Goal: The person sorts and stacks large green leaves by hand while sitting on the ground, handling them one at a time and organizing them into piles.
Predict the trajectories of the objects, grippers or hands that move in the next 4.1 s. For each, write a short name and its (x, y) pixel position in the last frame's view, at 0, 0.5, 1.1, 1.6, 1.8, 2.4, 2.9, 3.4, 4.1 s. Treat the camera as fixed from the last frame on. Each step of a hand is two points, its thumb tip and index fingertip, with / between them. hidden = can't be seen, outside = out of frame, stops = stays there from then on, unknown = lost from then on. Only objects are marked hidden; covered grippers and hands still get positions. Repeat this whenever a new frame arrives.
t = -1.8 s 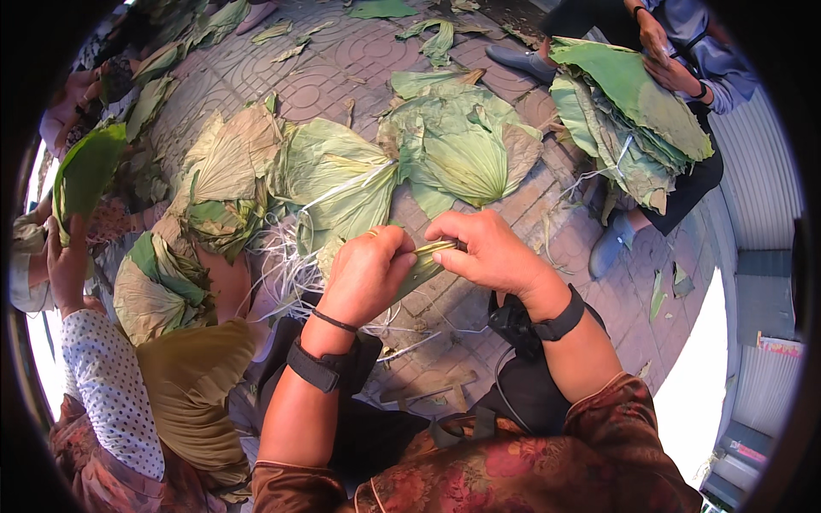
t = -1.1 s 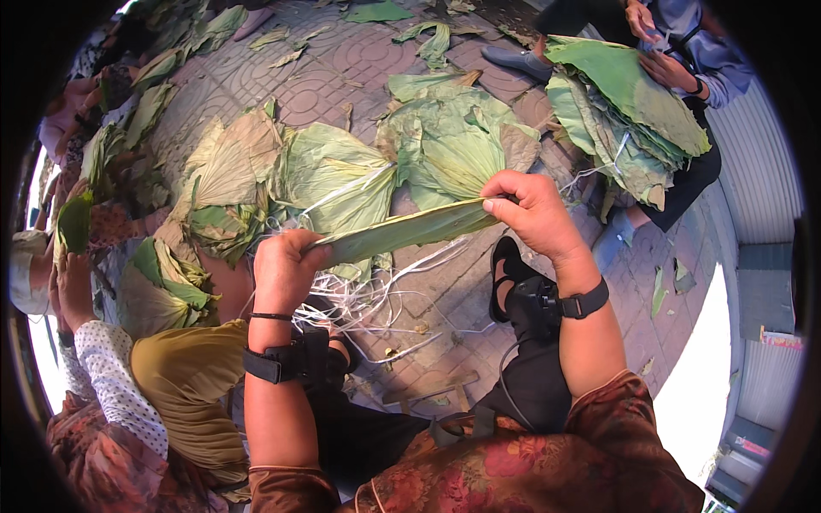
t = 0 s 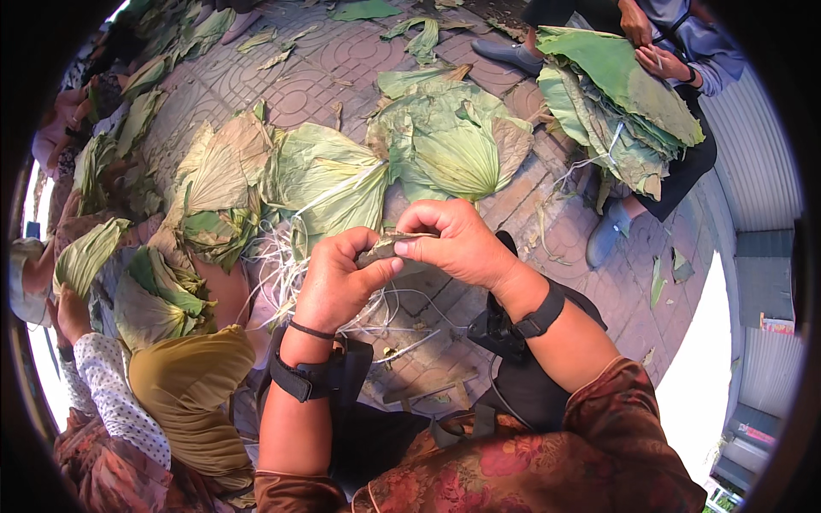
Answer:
pale green folded lotus leaf: (391, 246) (407, 248) (406, 233) (414, 240) (401, 240) (418, 227) (415, 211) (404, 208) (423, 208)
left hand: (413, 277)/(398, 272) (405, 278)/(398, 268) (384, 267)/(384, 261) (401, 263)/(389, 259) (411, 265)/(401, 260) (394, 257)/(399, 249) (391, 255)/(390, 250) (376, 247)/(368, 247) (454, 245)/(426, 219)
right hand: (416, 256)/(418, 256) (425, 239)/(427, 235) (451, 218)/(454, 202) (444, 236)/(440, 208) (441, 253)/(438, 240) (493, 163)/(473, 163) (472, 194)/(477, 182) (510, 157)/(509, 149) (455, 194)/(450, 183)

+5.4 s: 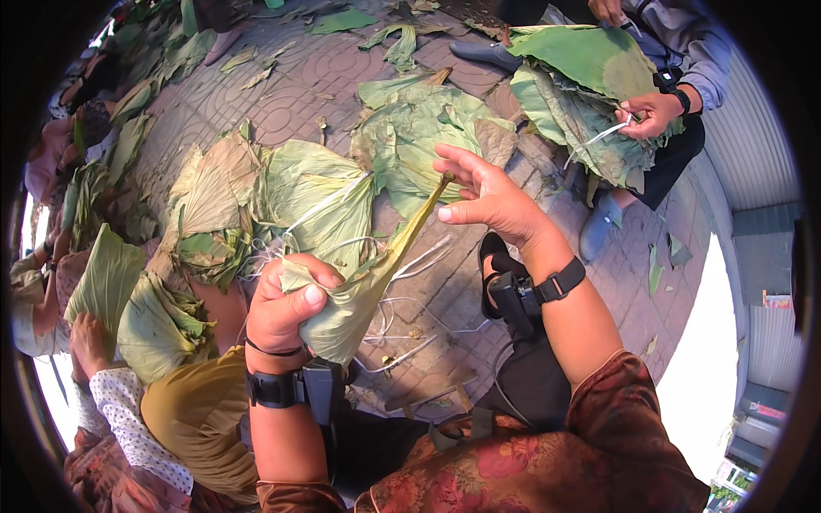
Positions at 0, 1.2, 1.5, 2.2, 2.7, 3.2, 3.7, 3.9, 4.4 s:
pale green folded lotus leaf: (359, 295) (389, 206) (387, 220) (411, 213) (416, 217) (397, 205) (389, 224) (388, 231) (369, 227)
left hand: (337, 303)/(347, 287) (229, 257)/(255, 259) (288, 251)/(312, 250) (277, 245)/(306, 240) (301, 253)/(316, 240) (330, 268)/(330, 249) (332, 280)/(337, 258) (309, 257)/(316, 246) (273, 251)/(288, 256)
right hand: (460, 223)/(453, 165) (501, 179)/(495, 159) (518, 175)/(503, 149) (537, 141)/(527, 128) (538, 144)/(517, 134) (530, 144)/(505, 141) (524, 156)/(509, 152) (522, 158)/(512, 152) (519, 150)/(513, 140)

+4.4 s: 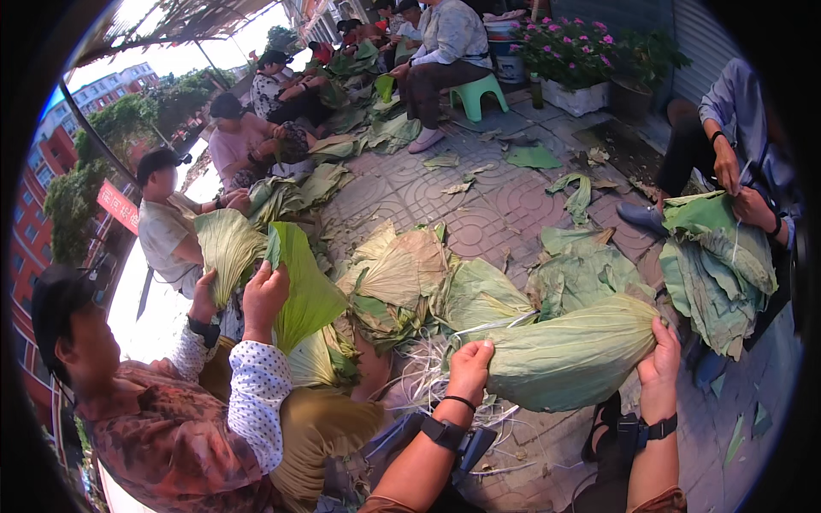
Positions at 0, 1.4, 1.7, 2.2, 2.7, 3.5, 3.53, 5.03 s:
pale green folded lotus leaf: (568, 353) (572, 400) (575, 396) (564, 349) (602, 294) (613, 317) stops
bundle of folded lotus leaves: (482, 299) (482, 299) (482, 299) (482, 299) (482, 299) (482, 299) (506, 313) (538, 393)
white plastic tie string: (494, 324) (494, 324) (494, 324) (494, 324) (494, 324) (494, 324) (503, 328) (562, 384)
left hand: (503, 344)/(510, 351) (559, 398)/(556, 380) (551, 401)/(549, 380) (533, 399)/(531, 377) (553, 397)/(551, 376) (540, 393)/(540, 373) (539, 392)/(539, 372) (575, 421)/(569, 410)
right hand: (671, 324)/(668, 316) (606, 395)/(604, 392) (599, 396)/(596, 395) (629, 344)/(629, 341) (658, 320)/(661, 319) (545, 338)/(541, 330) (544, 337)/(540, 330) (580, 379)/(570, 376)

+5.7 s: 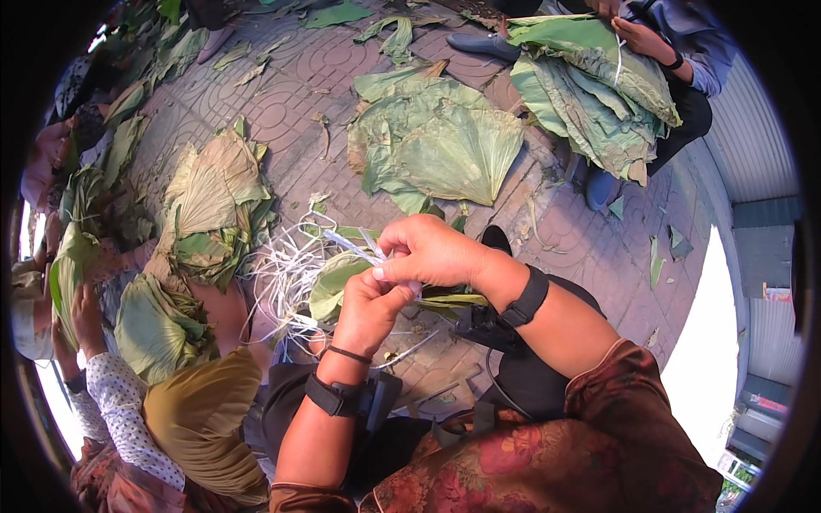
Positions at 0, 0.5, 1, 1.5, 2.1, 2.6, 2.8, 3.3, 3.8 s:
bundle of folded lotus leaves: (366, 289) (421, 286) (384, 294) stops
white plastic tie string: (375, 256) (382, 262) (396, 237) (392, 275) (295, 282) (274, 251) (288, 236) (303, 226) (308, 233)
left hand: (432, 295)/(433, 289) (414, 291)/(420, 282) (446, 314)/(460, 316) (413, 318)/(441, 309) (272, 268)/(296, 248) (191, 280)/(198, 270) (208, 268)/(220, 260) (221, 259)/(237, 251) (226, 264)/(243, 253)
right hand: (397, 279)/(404, 266) (389, 253)/(397, 263) (420, 168)/(417, 191) (394, 214)/(356, 252) (367, 375)/(360, 364) (384, 226)/(386, 230) (415, 174)/(410, 160) (430, 171)/(426, 127) (427, 171)/(425, 132)

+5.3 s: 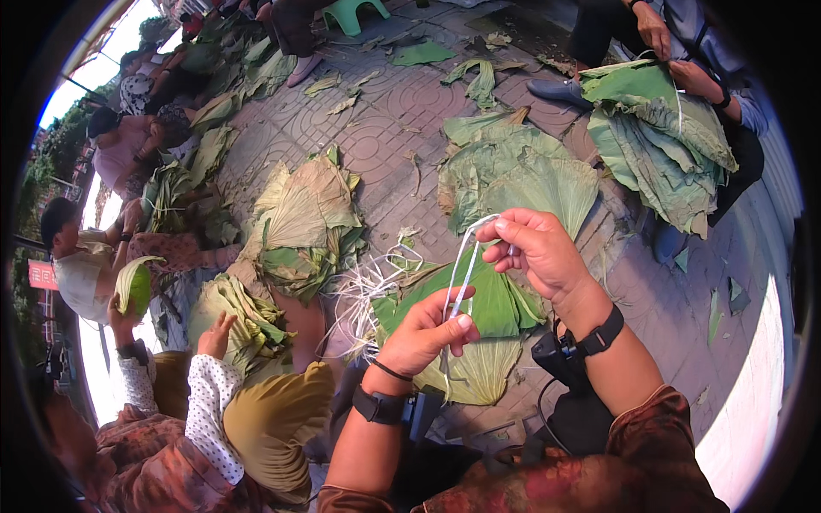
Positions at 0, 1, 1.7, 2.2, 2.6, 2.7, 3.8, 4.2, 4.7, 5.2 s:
white plastic tie string: (462, 269) (329, 283) hidden hidden hidden hidden hidden hidden hidden hidden
green lotus leaf with brown edge: (477, 301) (477, 301) (477, 301) (477, 301) (477, 301) (477, 301) (472, 332) (470, 327) (463, 295) (481, 298)
left hand: (480, 324)/(490, 299) (349, 321)/(351, 306) (353, 314)/(354, 302) (414, 289)/(422, 280) (379, 340)/(389, 328) (384, 365)/(392, 354) (402, 292)/(409, 281) (430, 309)/(427, 293) (455, 300)/(458, 285) (448, 292)/(456, 278)
right hand: (515, 244)/(503, 252) (546, 223)/(536, 207) (530, 248)/(519, 240) (530, 272)/(526, 269) (529, 302)/(527, 298) (523, 305)/(519, 303) (523, 339)/(515, 336) (511, 337)/(511, 331) (524, 257)/(512, 256) (560, 288)/(559, 275)

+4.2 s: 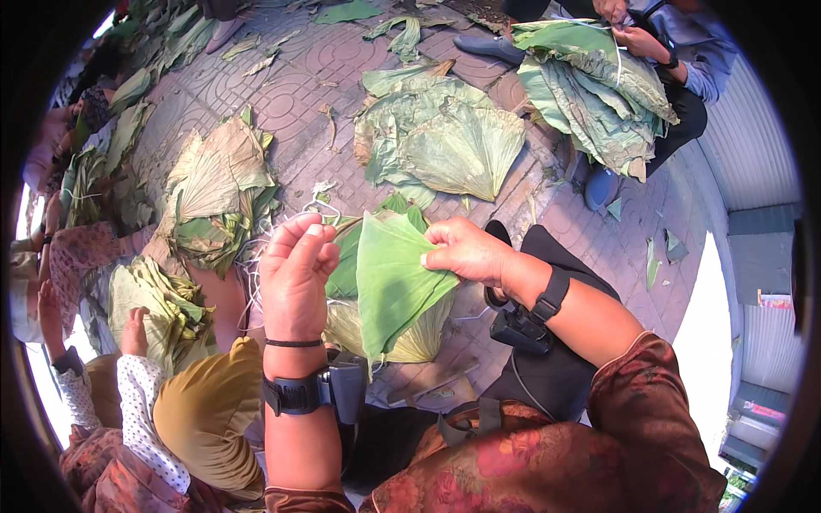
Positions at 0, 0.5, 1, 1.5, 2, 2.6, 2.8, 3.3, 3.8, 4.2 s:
green lotus leaf with brown edge: (391, 280) (388, 229) (427, 229) (416, 213) (353, 195) (366, 196) (367, 198) (346, 205) (331, 201) (339, 214)
left hand: (342, 249)/(337, 233) (370, 237)/(372, 221) (360, 222)/(369, 206) (319, 212)/(314, 196) (255, 223)/(278, 210) (276, 216)/(294, 202) (282, 217)/(301, 204) (250, 224)/(273, 208) (258, 216)/(280, 197) (258, 227)/(274, 213)
right hand: (438, 281)/(438, 275) (448, 180)/(433, 184) (491, 218)/(487, 205) (523, 156)/(526, 161) (490, 170)/(476, 182) (482, 184)/(483, 178) (465, 203)/(456, 193) (452, 235)/(447, 234) (477, 189)/(462, 185) (477, 180)/(468, 179)

